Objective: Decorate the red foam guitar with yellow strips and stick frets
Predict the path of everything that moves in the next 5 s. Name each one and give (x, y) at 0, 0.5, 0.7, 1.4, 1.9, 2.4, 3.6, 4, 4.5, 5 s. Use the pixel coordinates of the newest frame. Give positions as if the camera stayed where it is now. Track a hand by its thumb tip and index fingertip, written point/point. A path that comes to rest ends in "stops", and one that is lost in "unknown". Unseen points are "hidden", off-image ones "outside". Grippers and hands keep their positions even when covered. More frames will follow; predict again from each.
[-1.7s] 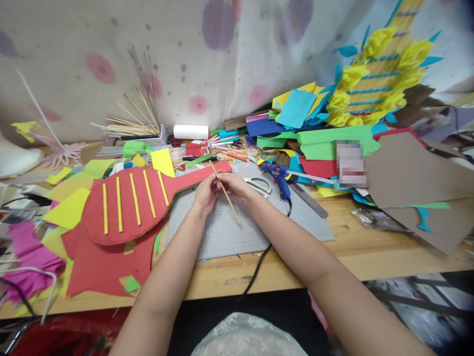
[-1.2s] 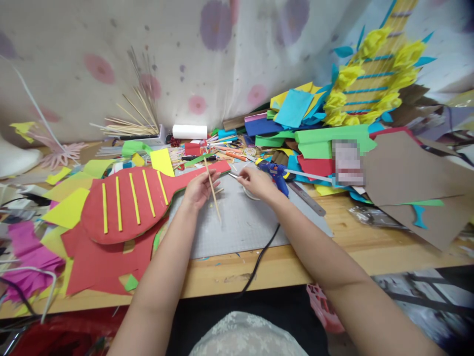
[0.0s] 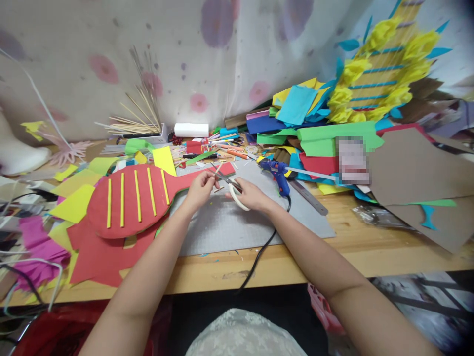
white-handled scissors: (231, 188) (229, 188) (230, 190) (227, 187) (225, 185) stops
left hand: (216, 178)/(216, 180) (217, 183)/(220, 183) (217, 182)/(219, 183) (213, 181)/(216, 188) (212, 180)/(215, 185) (208, 179)/(209, 188) (206, 177)/(208, 180) (205, 179)/(206, 188) (211, 178)/(212, 184) (211, 180)/(210, 187)
right hand: (225, 196)/(232, 191) (228, 197)/(233, 194) (231, 194)/(234, 196) (226, 191)/(231, 192) (226, 189)/(230, 188) (221, 189)/(227, 188) (217, 188)/(223, 187) (217, 189)/(222, 188) (221, 189)/(223, 187) (225, 190)/(225, 189)

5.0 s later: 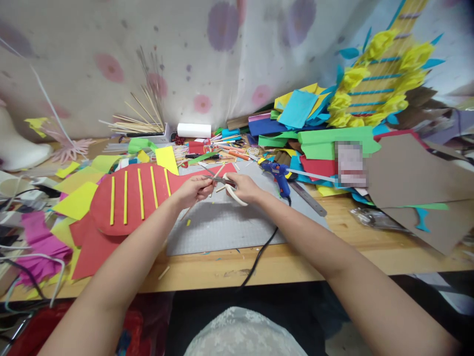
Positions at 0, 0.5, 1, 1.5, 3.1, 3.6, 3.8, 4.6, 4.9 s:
white-handled scissors: (226, 184) (228, 186) (227, 183) (228, 180) (239, 202) (239, 202) (239, 200) (226, 178) (222, 185)
long wooden stick: (203, 191) (204, 191) (201, 193) (201, 188) hidden (201, 192) (192, 194) (205, 199) (204, 199)
right hand: (227, 190)/(227, 188) (229, 192)/(231, 191) (228, 188)/(230, 188) (230, 186)/(230, 183) (221, 174)/(216, 176) (228, 184)/(227, 178) (240, 200)/(239, 190) (222, 184)/(230, 176) (218, 196)/(226, 191)

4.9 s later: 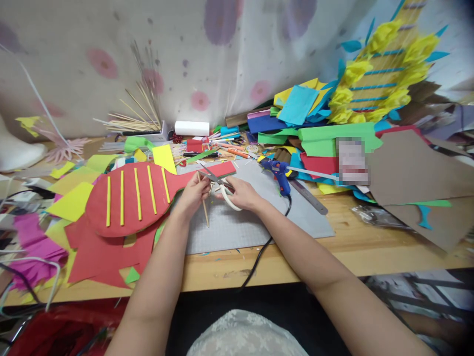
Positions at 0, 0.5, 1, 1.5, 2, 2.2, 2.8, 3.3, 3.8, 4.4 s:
white-handled scissors: (221, 184) (222, 187) (222, 187) (227, 182) (222, 186) (221, 185) (223, 186) (229, 179) (247, 170) (245, 170)
left hand: (214, 178)/(205, 180) (215, 179)/(207, 179) (215, 180)/(208, 178) (212, 175)/(208, 180) (214, 175)/(207, 180) (213, 174)/(208, 178) (214, 174)/(207, 181) (214, 173)/(212, 178) (227, 186)/(224, 182) (221, 170)/(218, 175)
right hand: (217, 196)/(225, 191) (216, 197)/(226, 192) (218, 193)/(227, 191) (224, 189)/(229, 189) (219, 192)/(223, 191) (219, 190)/(225, 193) (220, 192)/(225, 190) (226, 183)/(229, 186) (240, 173)/(244, 178) (240, 173)/(245, 178)

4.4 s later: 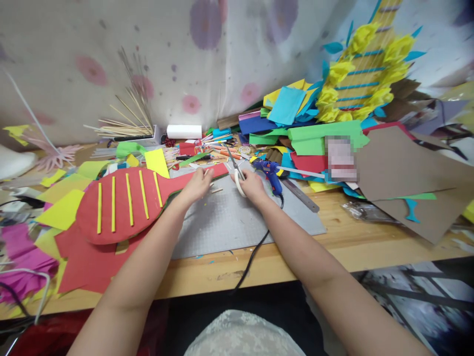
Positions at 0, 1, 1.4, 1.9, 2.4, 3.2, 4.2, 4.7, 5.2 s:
white-handled scissors: (237, 172) (240, 164) (221, 186) (220, 188) (228, 176) (235, 176) (247, 182) stops
long wooden stick: hidden hidden hidden hidden hidden (209, 186) (224, 184) stops
short wooden stick piece: hidden (207, 164) (205, 178) (203, 181) (207, 179) hidden hidden hidden hidden
left hand: (213, 173)/(210, 177) (213, 163)/(209, 163) (213, 180)/(207, 178) (210, 182)/(207, 180) (209, 177)/(206, 177) (203, 154)/(199, 161) (199, 173)/(207, 159) (198, 175)/(207, 162) unknown
right hand: (232, 175)/(238, 180) (238, 172)/(244, 167) (216, 201)/(224, 189) (215, 200)/(225, 193) (224, 181)/(230, 184) (240, 179)/(239, 176) (220, 176)/(220, 179) stops

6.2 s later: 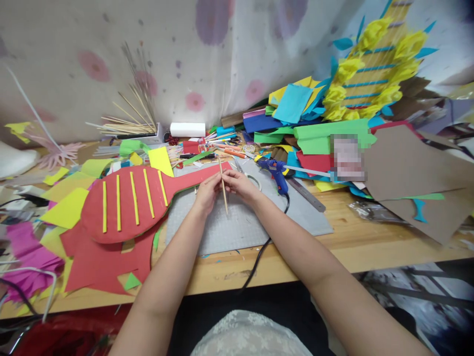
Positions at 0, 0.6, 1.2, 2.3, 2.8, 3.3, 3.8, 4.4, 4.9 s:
white-handled scissors: (250, 180) (243, 179) (241, 170) (228, 187) stops
long wooden stick: (224, 186) (211, 186) (206, 189) (212, 183) (211, 180) (215, 181) (214, 180) (213, 181) (214, 185)
left hand: (223, 175)/(228, 172) (210, 172)/(213, 172) (211, 176)/(210, 179) (219, 180)/(214, 187) (216, 180)/(215, 181) (216, 181)/(217, 190) (216, 181)/(216, 189) (215, 180)/(216, 190) (221, 183)/(217, 195)
right hand: (220, 176)/(222, 180) (239, 183)/(245, 177) (242, 181)/(241, 179) (224, 200)/(230, 191) (227, 190)/(232, 191) (230, 189)/(234, 190) stops

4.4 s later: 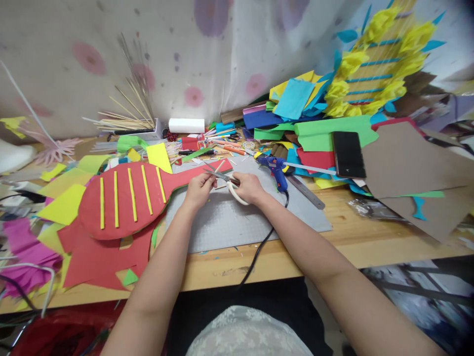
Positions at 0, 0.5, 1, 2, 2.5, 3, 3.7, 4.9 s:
white-handled scissors: (228, 183) (230, 185) (230, 184) (235, 193) stops
long wooden stick: (212, 178) (213, 182) (214, 181) (200, 168) (215, 178) (212, 177) (197, 142) hidden
short wooden stick piece: hidden hidden hidden hidden hidden hidden (228, 174) (213, 180)
left hand: (214, 177)/(215, 187) (219, 180)/(216, 192) (219, 180)/(222, 186) (204, 170)/(202, 174) (216, 181)/(216, 183) (212, 177)/(213, 182) (198, 150)/(201, 152) (210, 179)/(210, 181)
right hand: (229, 185)/(233, 187) (231, 188)/(234, 188) (231, 187)/(232, 186) (239, 201)/(238, 188) (221, 177)/(222, 177) (216, 175)/(220, 180) (229, 178)/(225, 175) (239, 200)/(241, 187)

